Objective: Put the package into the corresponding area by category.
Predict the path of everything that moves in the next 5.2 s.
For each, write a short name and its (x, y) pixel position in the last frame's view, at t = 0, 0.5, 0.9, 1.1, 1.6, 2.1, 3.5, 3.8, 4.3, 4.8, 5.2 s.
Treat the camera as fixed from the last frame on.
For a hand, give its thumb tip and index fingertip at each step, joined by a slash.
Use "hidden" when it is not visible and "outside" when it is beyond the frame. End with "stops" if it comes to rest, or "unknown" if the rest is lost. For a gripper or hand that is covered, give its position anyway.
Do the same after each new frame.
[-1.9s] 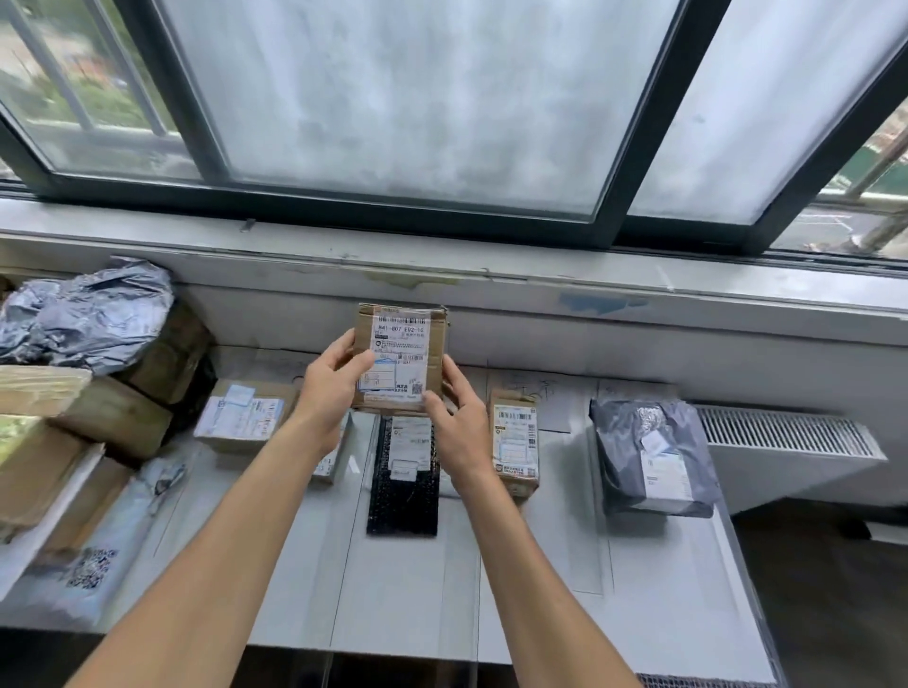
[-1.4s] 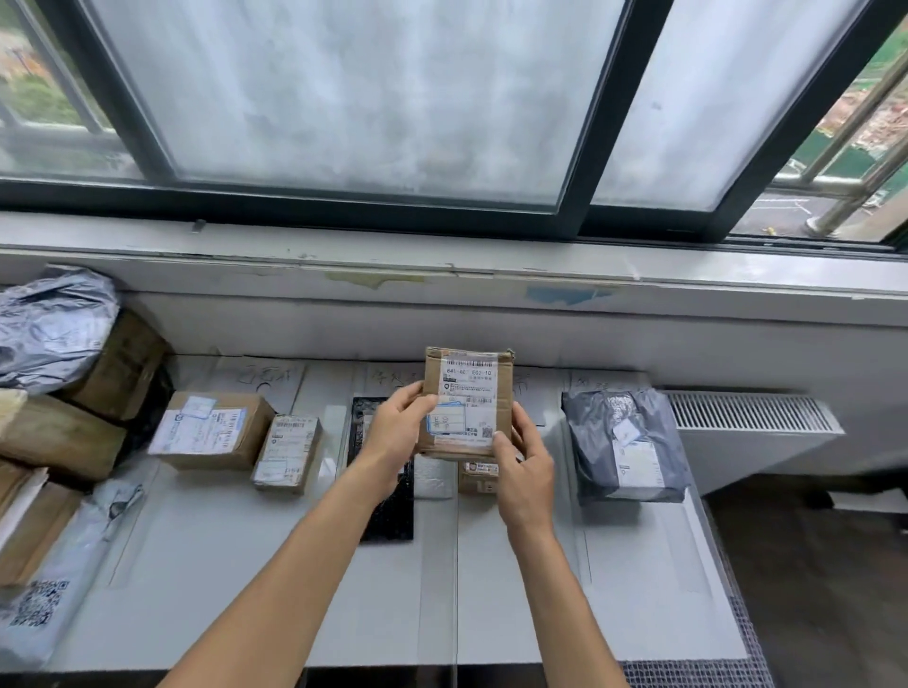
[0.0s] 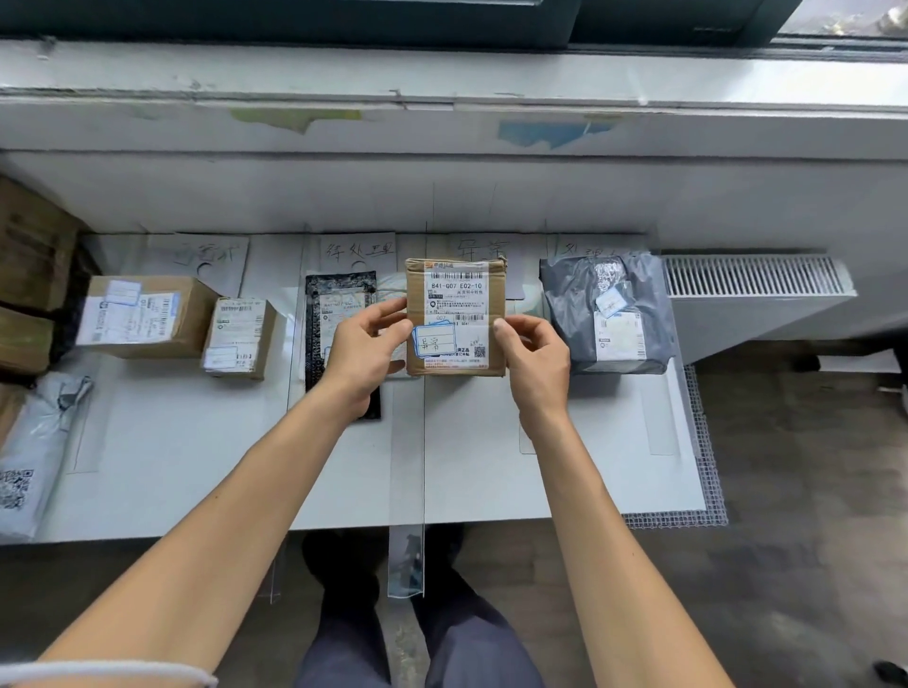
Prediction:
small square cardboard box with white label: (455, 316) (468, 383) (470, 421) (463, 416) (464, 405) (462, 403) hidden hidden hidden (468, 398) (468, 398)
crumpled gray plastic mailer: outside outside outside outside outside outside outside outside outside outside (58, 177)
left hand: (407, 322)/(411, 299) (420, 391)/(420, 367) (425, 420)/(427, 406) (424, 412)/(425, 401) (425, 404)/(436, 397) (400, 365)/(405, 354) outside outside outside outside outside
right hand: (501, 323)/(504, 322) (510, 389)/(516, 384) (510, 423)/(516, 423) (503, 420)/(507, 418) (505, 423)/(503, 404) (492, 371)/(495, 349) outside outside outside outside (78, 218)/(79, 219)

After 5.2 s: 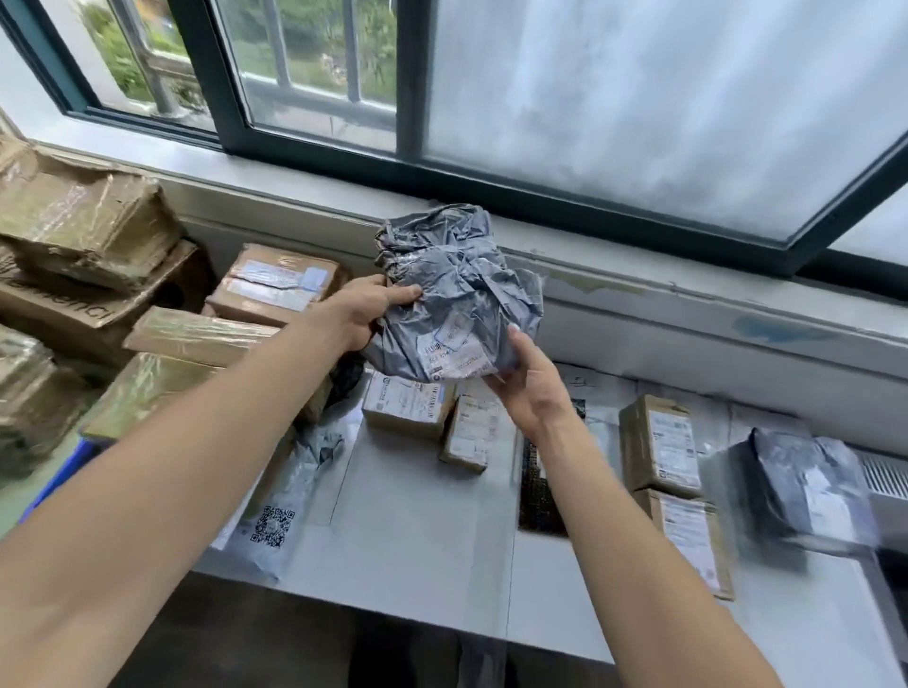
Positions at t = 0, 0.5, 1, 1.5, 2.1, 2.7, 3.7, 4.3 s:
crumpled gray plastic mailer: (454, 295) (531, 363) (512, 389) (528, 406) (601, 485) (581, 475) (571, 467) (571, 467)
left hand: (425, 297)/(411, 293) (509, 350)/(507, 346) (485, 371)/(472, 359) (501, 386)/(482, 369) (574, 469)/(555, 445) (548, 449)/(534, 439) (537, 394)/(525, 371) (280, 237)/(273, 219)
right hand: (502, 334)/(494, 333) (563, 373)/(576, 360) (540, 393)/(556, 384) (557, 409)/(565, 402) (643, 488)/(655, 484) (610, 481)/(620, 466) (571, 413)/(579, 389) (330, 272)/(338, 243)

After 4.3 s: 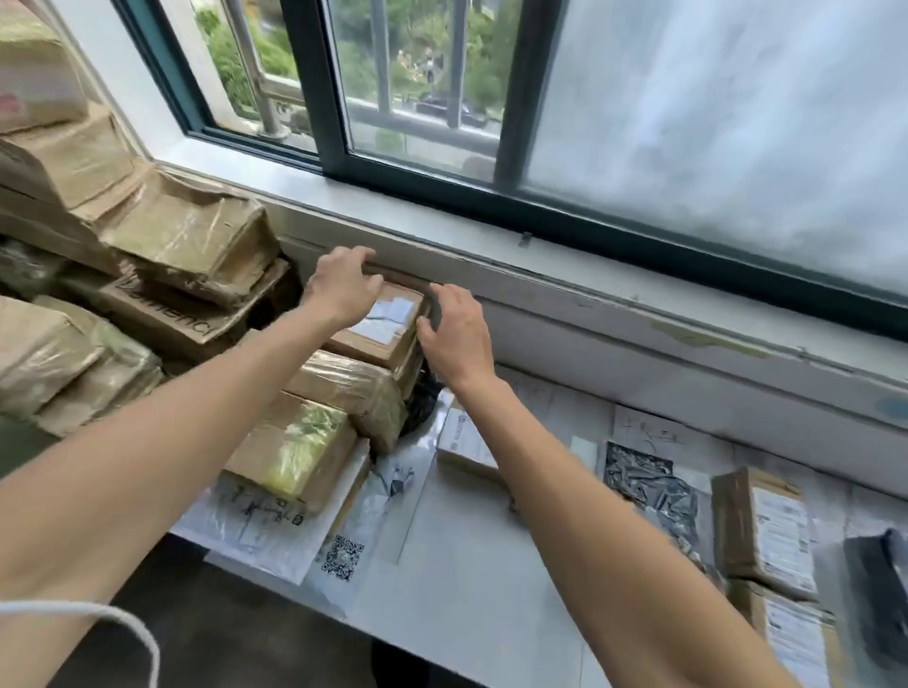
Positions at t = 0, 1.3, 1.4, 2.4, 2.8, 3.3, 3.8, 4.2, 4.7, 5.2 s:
yellow-taped cardboard box: (291, 448) (267, 435) (267, 430) (458, 349) (500, 380) (522, 396) (530, 405) (540, 418) (552, 432) (527, 493)
left hand: (378, 275)/(371, 255) (220, 427)/(215, 447) (205, 409)/(201, 440) (425, 334)/(448, 348) (503, 362)/(468, 334) (507, 376)/(504, 360) (519, 386)/(516, 364) (532, 397)/(528, 381) (549, 406)/(546, 395) (543, 476)/(534, 478)
right hand: (426, 316)/(434, 285) (251, 507)/(300, 407) (250, 505)/(304, 402) (514, 405)/(475, 397) (524, 379)/(532, 364) (573, 391)/(543, 389) (553, 417)/(559, 403) (569, 432)/(577, 414) (587, 450)/(594, 431) (554, 507)/(554, 486)

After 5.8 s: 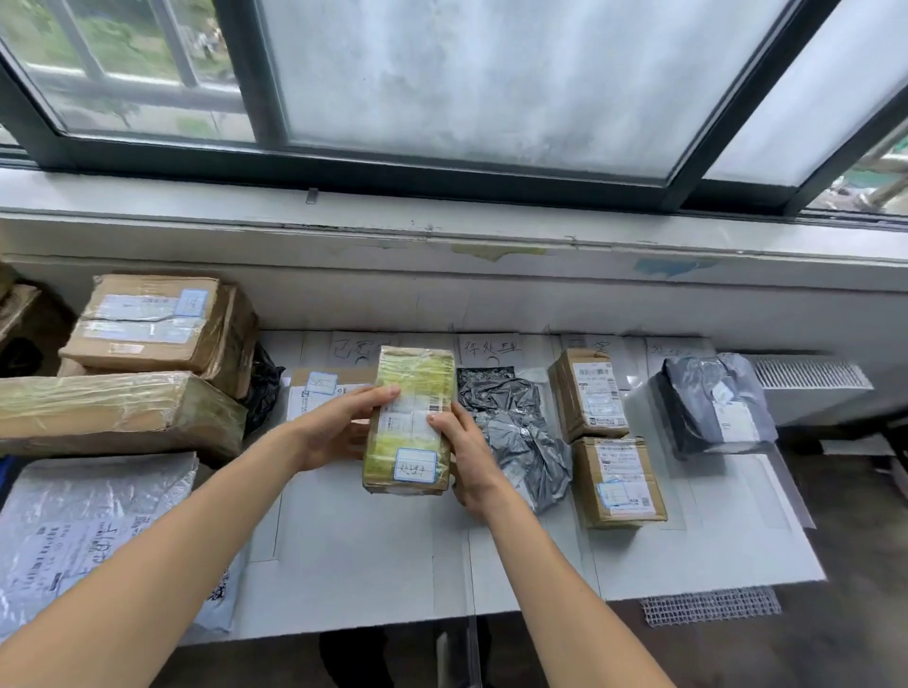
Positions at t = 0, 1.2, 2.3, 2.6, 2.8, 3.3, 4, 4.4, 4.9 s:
yellow-taped cardboard box: (410, 420) (763, 430) (812, 509) (777, 517) (756, 502) (742, 494) (730, 485) stops
left hand: (402, 396)/(405, 402) (776, 408)/(747, 424) (816, 491)/(795, 490) (778, 497)/(766, 500) (759, 486)/(749, 490) (737, 476)/(732, 482) (700, 403)/(680, 394) (586, 337)/(560, 311) (250, 308)/(215, 269)
right hand: (425, 422)/(437, 403) (795, 426)/(786, 423) (848, 504)/(833, 490) (812, 513)/(797, 498) (792, 499)/(775, 485) (774, 488)/(757, 483) (779, 422)/(775, 409) (617, 342)/(622, 317) (304, 312)/(320, 261)

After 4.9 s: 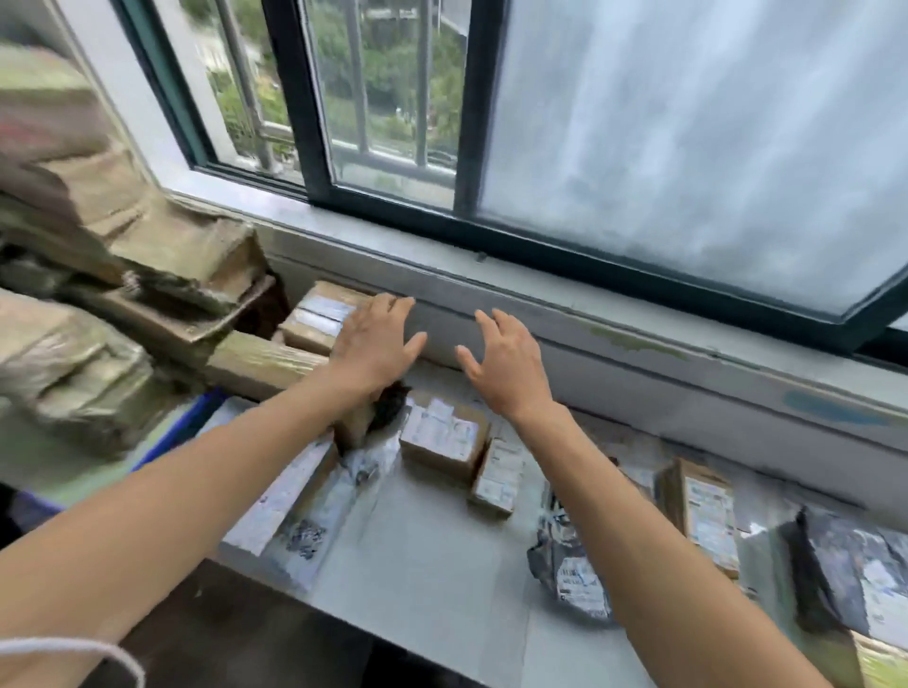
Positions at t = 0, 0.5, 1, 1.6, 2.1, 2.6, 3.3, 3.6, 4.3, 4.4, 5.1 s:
white padded envelope: (277, 489) (277, 489) (277, 489) (274, 478) (360, 489) (493, 402) (521, 407) (504, 427) (555, 488) (578, 492) (615, 516)
left hand: (423, 331)/(408, 296) (266, 362)/(251, 341) (205, 437)/(180, 424) (192, 434)/(182, 462) (325, 424)/(331, 437) (421, 387)/(417, 380) (476, 407)/(485, 399) (454, 419)/(468, 414) (504, 469)/(510, 469) (525, 472)/(533, 475) (561, 498)/(566, 496)
right hand: (460, 345)/(483, 310) (295, 365)/(312, 326) (259, 429)/(266, 423) (286, 485)/(299, 481) (380, 450)/(383, 450) (538, 425)/(538, 420) (564, 463)/(571, 457) (536, 468)/(544, 457) (591, 528)/(604, 517) (616, 532)/(626, 523) (671, 551)/(671, 546)

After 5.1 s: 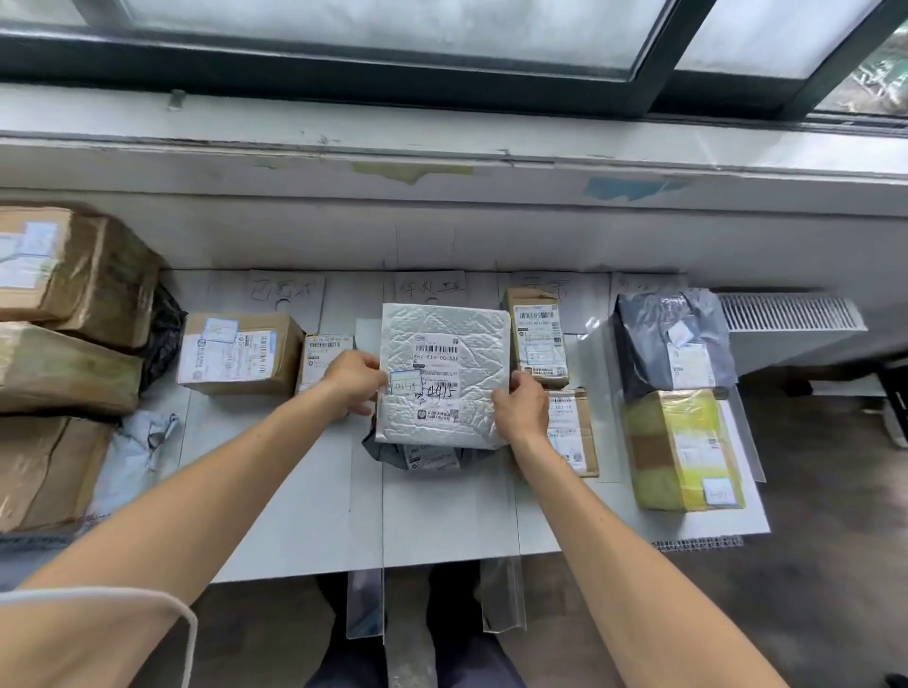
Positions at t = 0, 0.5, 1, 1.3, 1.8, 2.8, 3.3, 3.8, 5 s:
white padded envelope: (443, 376) (439, 383) (413, 389) stops
flat brown box with clear tape: (65, 372) (65, 372) (65, 372) (65, 372) outside (14, 335) (72, 238) (232, 287) (350, 286)
left hand: (383, 379)/(391, 374) (378, 373)/(385, 371) (216, 282)/(230, 274) outside outside outside outside (33, 258)/(79, 283) (232, 254)/(262, 231)
right hand: (501, 388)/(504, 381) (453, 388)/(466, 368) (311, 322)/(324, 293) (109, 295)/(119, 251) outside outside outside/(28, 205) (226, 341)/(233, 332) (240, 305)/(344, 251)

